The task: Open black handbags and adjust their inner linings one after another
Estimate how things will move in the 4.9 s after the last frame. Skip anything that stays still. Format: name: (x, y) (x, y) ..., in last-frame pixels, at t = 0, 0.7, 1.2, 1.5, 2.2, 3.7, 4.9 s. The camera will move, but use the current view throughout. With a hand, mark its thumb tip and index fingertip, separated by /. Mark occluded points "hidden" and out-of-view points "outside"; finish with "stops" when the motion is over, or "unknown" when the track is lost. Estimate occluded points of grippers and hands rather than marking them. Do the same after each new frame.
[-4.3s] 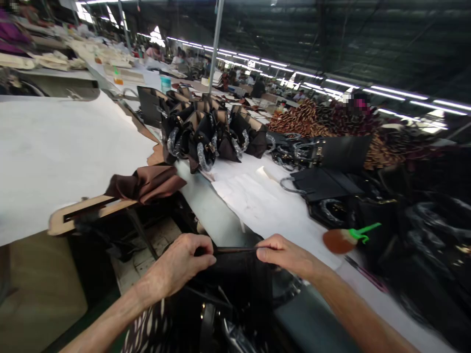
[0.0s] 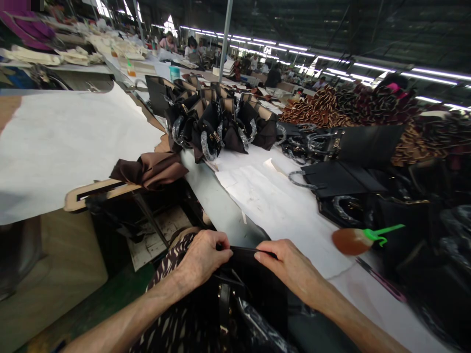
black handbag with dark lining: (247, 298) (243, 299) (222, 277) (209, 262) (212, 274) (223, 283) (225, 301)
left hand: (229, 252)/(229, 258) (227, 255)/(227, 254) (210, 248)/(194, 211) (172, 233)/(192, 224) (195, 240)/(205, 233) (204, 242)/(212, 243) (202, 251)/(209, 250)
right hand: (258, 255)/(265, 269) (241, 253)/(245, 263) (240, 230)/(238, 232) (227, 217)/(235, 227) (230, 230)/(241, 245) (237, 247)/(253, 248) (224, 261)/(239, 268)

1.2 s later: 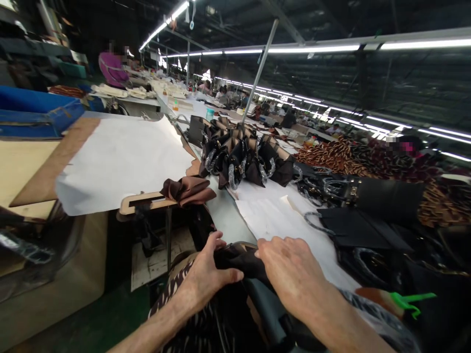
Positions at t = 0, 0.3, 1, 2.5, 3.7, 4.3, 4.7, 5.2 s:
black handbag with dark lining: (247, 302) (238, 283) (239, 296) (249, 307) (251, 325) (249, 325) (244, 320) (237, 314)
left hand: (236, 271)/(221, 234) (207, 249)/(223, 245) (226, 260)/(233, 256) (233, 264)/(239, 267) (231, 273)/(235, 273) (230, 279)/(232, 280) (229, 276)/(231, 267) (217, 285)/(232, 257)
right hand: (267, 259)/(263, 260) (257, 244)/(263, 255) (257, 256)/(267, 273) (261, 275)/(276, 279) (252, 284)/(264, 296) (258, 286)/(270, 289) (239, 268)/(246, 281) (238, 265)/(245, 281)

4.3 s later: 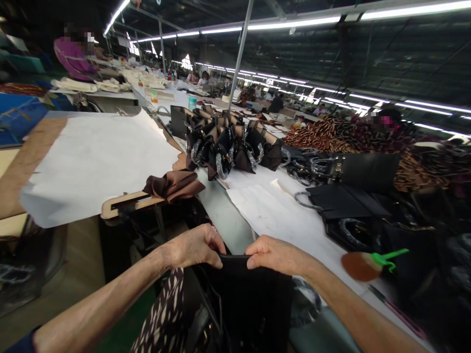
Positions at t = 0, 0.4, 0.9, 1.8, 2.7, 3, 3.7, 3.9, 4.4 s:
black handbag with dark lining: (243, 306) (238, 303) (230, 299) (228, 286) (230, 304) (229, 304) (240, 291) (241, 286) (219, 289)
left hand: (221, 267)/(224, 267) (221, 264)/(222, 255) (208, 275)/(223, 246) (201, 230)/(219, 230) (200, 256)/(218, 258) (203, 256)/(221, 254) (216, 229)/(219, 222) (206, 264)/(207, 234) (182, 278)/(194, 263)
right hand: (251, 268)/(263, 269) (231, 255)/(239, 266) (229, 252)/(237, 266) (240, 244)/(247, 262) (226, 257)/(231, 271) (228, 256)/(232, 268) (232, 242)/(238, 251) (239, 236)/(244, 243) (231, 243)/(241, 252)

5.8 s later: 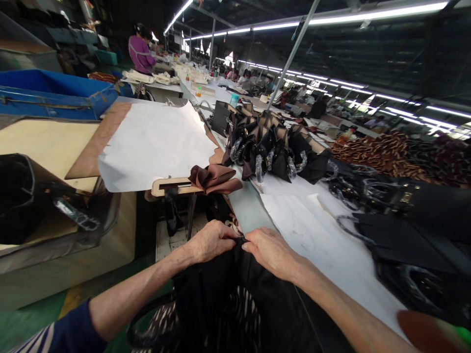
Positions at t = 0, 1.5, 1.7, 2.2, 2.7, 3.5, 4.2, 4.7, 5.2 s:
black handbag with dark lining: (239, 292) (235, 297) (234, 298) (235, 300) (239, 299) (237, 301) (234, 302) (232, 303) (235, 299)
left hand: (233, 244)/(230, 253) (215, 259)/(216, 266) (217, 258)/(217, 265) (219, 259)/(216, 265) (201, 251)/(207, 260) (207, 261)/(203, 274) (190, 247)/(200, 261) (198, 266)/(195, 278) (201, 255)/(200, 262)
right hand: (247, 244)/(252, 253) (240, 245)/(247, 254) (240, 247)/(247, 255) (226, 251)/(237, 257) (235, 251)/(246, 254) (227, 259)/(228, 262) (215, 259)/(229, 262) (214, 260)/(228, 263) (217, 254)/(228, 259)

